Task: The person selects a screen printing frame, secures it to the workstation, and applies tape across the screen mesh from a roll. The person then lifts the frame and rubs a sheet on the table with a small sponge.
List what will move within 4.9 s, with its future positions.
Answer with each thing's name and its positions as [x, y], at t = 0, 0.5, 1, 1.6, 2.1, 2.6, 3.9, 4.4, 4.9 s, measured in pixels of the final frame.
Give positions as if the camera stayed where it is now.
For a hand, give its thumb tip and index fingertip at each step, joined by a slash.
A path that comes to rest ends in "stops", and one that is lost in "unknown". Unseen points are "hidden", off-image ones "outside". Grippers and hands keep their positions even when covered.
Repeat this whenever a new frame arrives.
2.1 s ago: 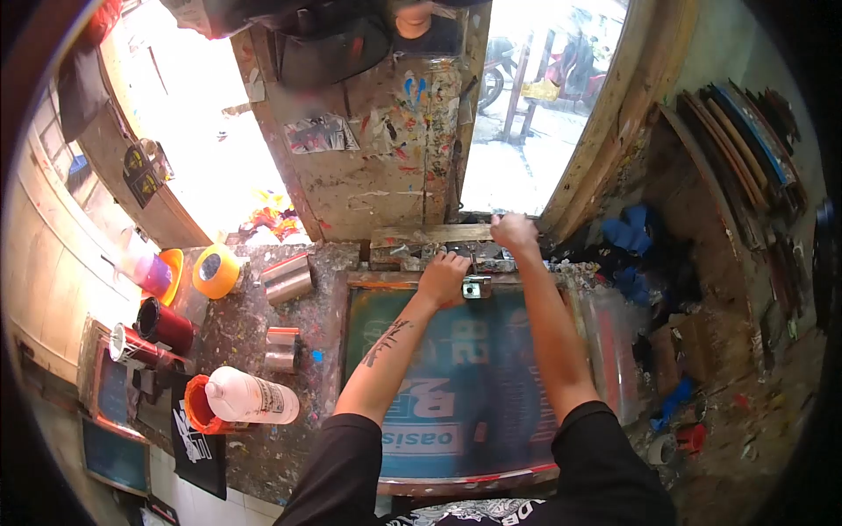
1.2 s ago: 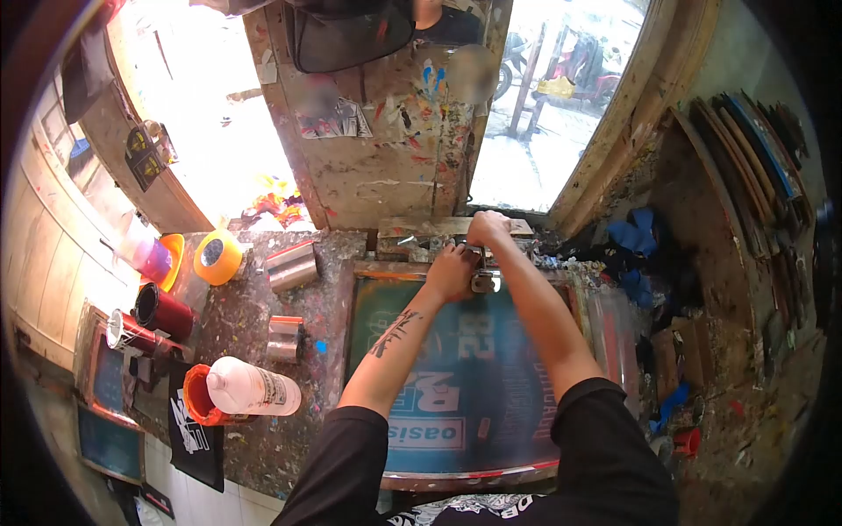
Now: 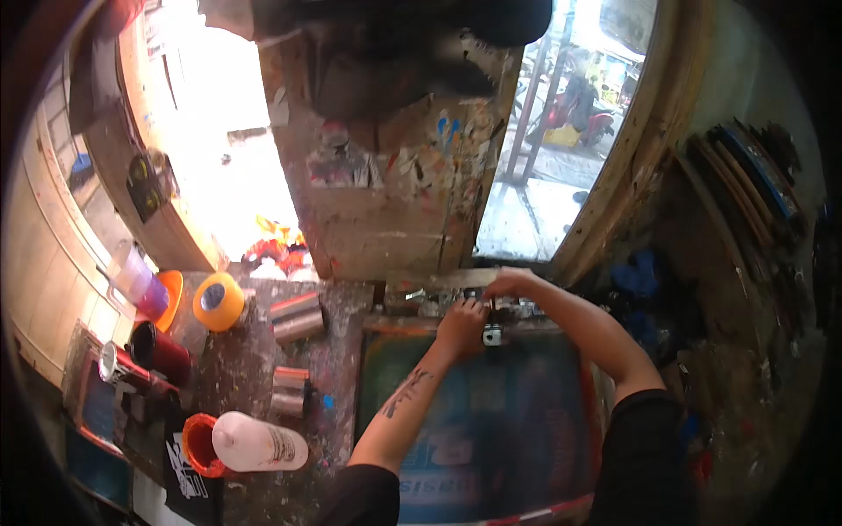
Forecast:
roll of clear yellowish packing tape: [218, 301] [218, 301] [217, 304] [214, 307] [291, 420] outside [472, 523] [473, 523] [463, 522]
left hand: [480, 338]/[484, 313] [491, 327]/[490, 315] [489, 344]/[484, 337] outside outside outside outside/[478, 516] outside/[483, 509] outside/[475, 520]
right hand: [479, 298]/[499, 296] [498, 287]/[507, 273] [479, 236]/[483, 224] [210, 346]/[188, 318] outside/[295, 518] outside/[454, 518] outside outside/[490, 525] outside

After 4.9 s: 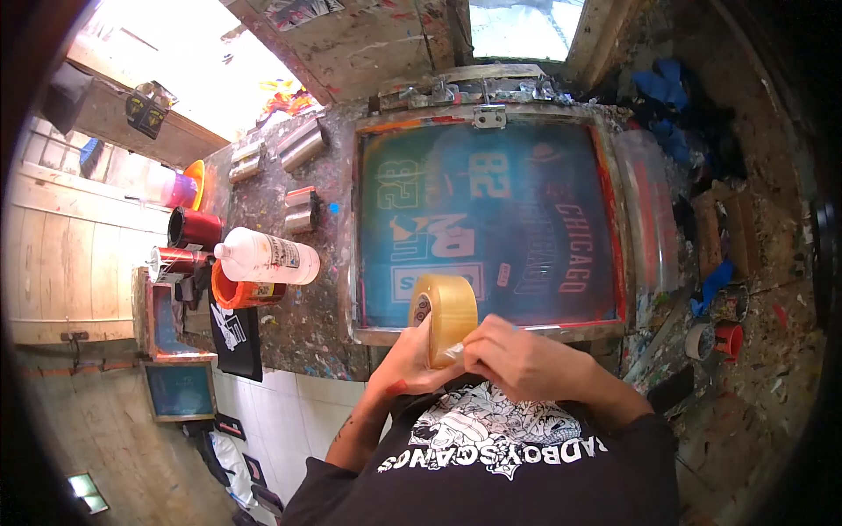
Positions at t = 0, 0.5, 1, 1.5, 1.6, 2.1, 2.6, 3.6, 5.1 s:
roll of clear yellowish packing tape: [443, 317] [437, 335] [413, 329] [286, 368] [283, 367] [386, 171] [400, 171] stops
strip of clear tape: hidden hidden hidden hidden hidden [542, 288] [478, 253] [479, 268] [473, 259]
left hand: [473, 370]/[462, 319] [466, 374]/[450, 332] [428, 343]/[401, 323] [367, 488]/[360, 449] [355, 494]/[372, 474] [425, 193]/[430, 176] [487, 262]/[489, 250] [477, 308]/[464, 301] [468, 244]/[454, 223]
right hand: [478, 368]/[471, 358] [454, 331]/[449, 316] [498, 263]/[494, 263] [704, 396]/[708, 391] [702, 380]/[705, 380] [587, 272]/[582, 260] [492, 238]/[482, 234] [491, 239]/[486, 234] [457, 163]/[457, 149]

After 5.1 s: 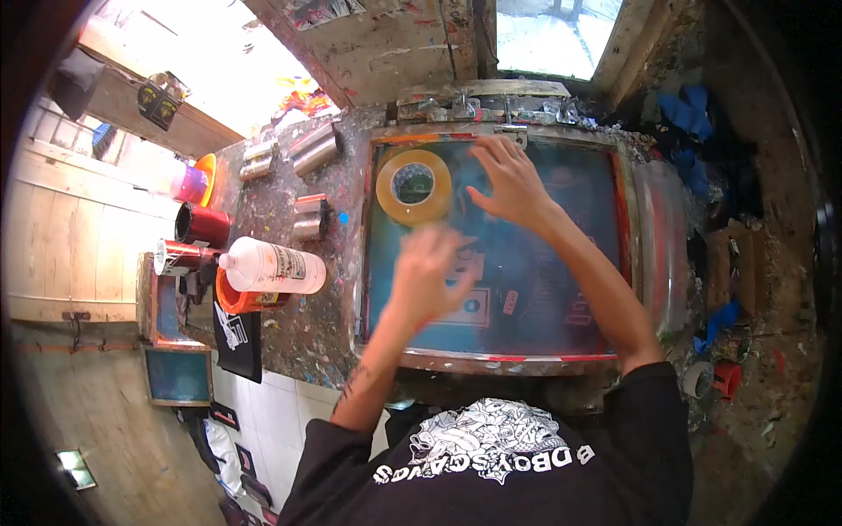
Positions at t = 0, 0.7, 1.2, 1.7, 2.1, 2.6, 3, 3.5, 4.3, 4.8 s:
roll of clear yellowish packing tape: [414, 187] [350, 389] [267, 415] [397, 179] [418, 173] [418, 173] [418, 173] [418, 173] [418, 173] [403, 218]
strip of clear tape: hidden [450, 329] [544, 498] [586, 336] [489, 327] [463, 279] [465, 286] [462, 286] [461, 284] hidden
left hand: [478, 273]/[466, 250] [370, 391]/[355, 366] outside [442, 199]/[447, 178] [486, 222]/[469, 183] [466, 332]/[464, 328] [468, 337]/[461, 335] [477, 340]/[454, 329] [486, 355]/[477, 339] [423, 250]/[404, 222]
right hand: [473, 185]/[474, 170] [530, 260]/[531, 259] [696, 396]/[702, 401] [626, 315]/[631, 305] [532, 316]/[530, 304] [469, 239]/[463, 234] [477, 244]/[470, 238] [478, 251]/[473, 239] [492, 238]/[475, 213] [456, 208]/[458, 203]

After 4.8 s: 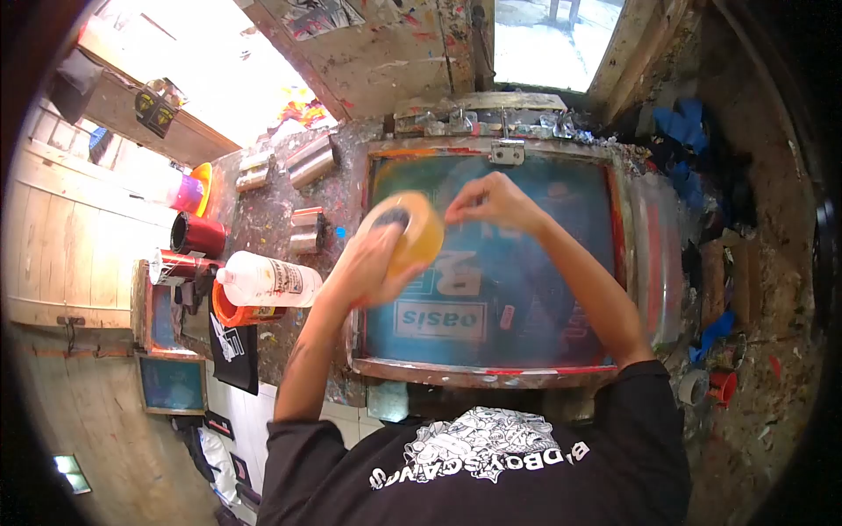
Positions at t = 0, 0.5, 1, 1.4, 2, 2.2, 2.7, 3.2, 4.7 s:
roll of clear yellowish packing tape: [401, 234] [344, 381] [299, 420] [387, 222] [424, 183] stops
strip of clear tape: hidden [453, 316] [536, 521] [619, 368] [553, 287] [551, 298] [537, 299] [531, 305] [527, 315]
left hand: [421, 266]/[402, 238] [369, 388]/[354, 361] outside [431, 265]/[443, 240] [528, 304]/[531, 279] [516, 276]/[515, 273] [519, 255]/[520, 248] [527, 257]/[525, 241] [531, 271]/[538, 245]
right hand: [454, 224]/[455, 219] [542, 257]/[549, 260] [694, 432]/[692, 432] [653, 352]/[654, 341] [590, 291]/[591, 283] [591, 325]/[590, 323] [531, 352]/[537, 348] [525, 356]/[550, 343] [515, 352]/[522, 351]

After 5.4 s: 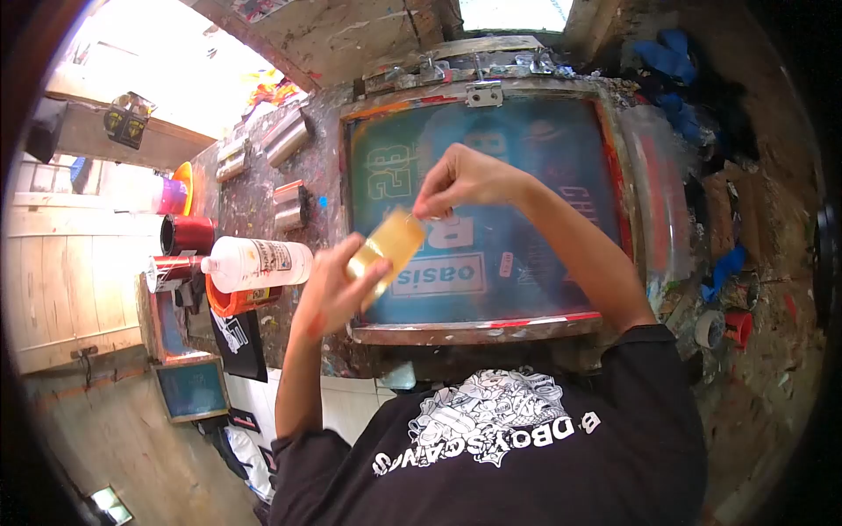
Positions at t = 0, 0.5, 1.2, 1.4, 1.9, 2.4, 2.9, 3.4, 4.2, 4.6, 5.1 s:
roll of clear yellowish packing tape: [385, 252] [283, 346] [358, 198] [394, 141] [403, 148] [403, 148] [403, 148] [403, 148] [400, 147] [401, 189] [371, 325]
strip of clear tape: hidden [495, 399] [611, 313] [584, 278] [572, 235] [545, 239] [546, 253] stops
left hand: [390, 266]/[377, 255] [362, 435]/[337, 392] [407, 244]/[412, 216] [436, 157]/[437, 132] [535, 248]/[533, 234] [531, 196]/[533, 187] [534, 211]/[532, 191] [544, 250]/[544, 220] [424, 180]/[409, 162] [421, 233]/[401, 210] [421, 386]/[432, 348]
right hand: [424, 208]/[424, 207] [673, 322]/[676, 315] [640, 294]/[641, 283] [624, 279]/[625, 267] [608, 247]/[611, 241] [553, 292]/[558, 288] [548, 302]/[571, 288] [528, 308]/[539, 309] [448, 153]/[435, 120] [458, 208]/[461, 199] [619, 365]/[627, 362]

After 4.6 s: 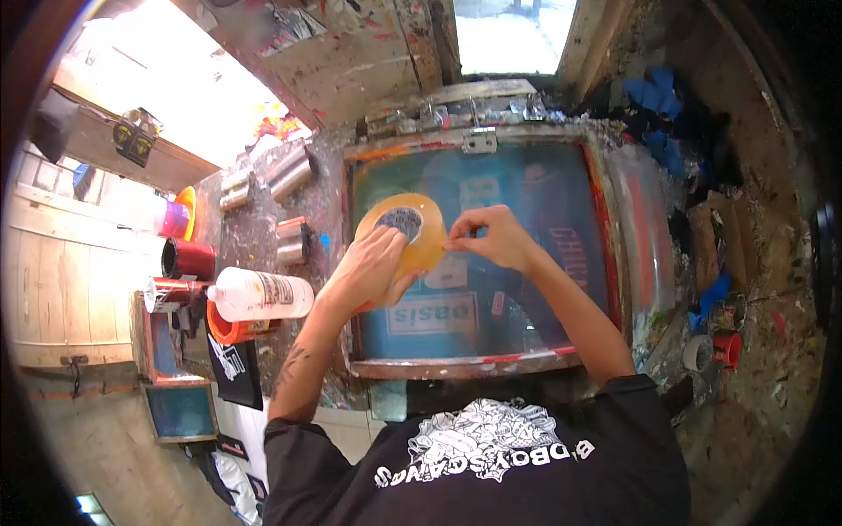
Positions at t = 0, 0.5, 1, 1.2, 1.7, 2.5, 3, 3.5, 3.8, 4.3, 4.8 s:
roll of clear yellowish packing tape: [401, 233] [376, 359] [336, 426] [358, 352] [401, 226] [401, 226] [401, 226] [401, 226] [401, 226] [401, 226] [410, 357]
strip of clear tape: hidden [517, 387] [560, 461] [584, 383] [496, 359] [494, 345] [497, 350] [493, 350] [490, 351] [489, 353] hidden
left hand: [420, 275]/[402, 253] [421, 415]/[432, 380] outside [401, 419]/[415, 409] [476, 282]/[465, 233] [460, 345]/[455, 348] [455, 345]/[450, 347] [449, 349]/[432, 335] [493, 370]/[482, 352] [450, 278]/[430, 252] [428, 376]/[403, 346]
right hand: [454, 251]/[457, 242] [605, 392]/[613, 389] [628, 391]/[634, 392] [612, 347]/[612, 339] [545, 354]/[539, 347] [537, 342]/[538, 341] [539, 338]/[542, 335] [541, 342]/[559, 327] [505, 347]/[511, 340] [459, 224]/[452, 198] [538, 339]/[537, 341]

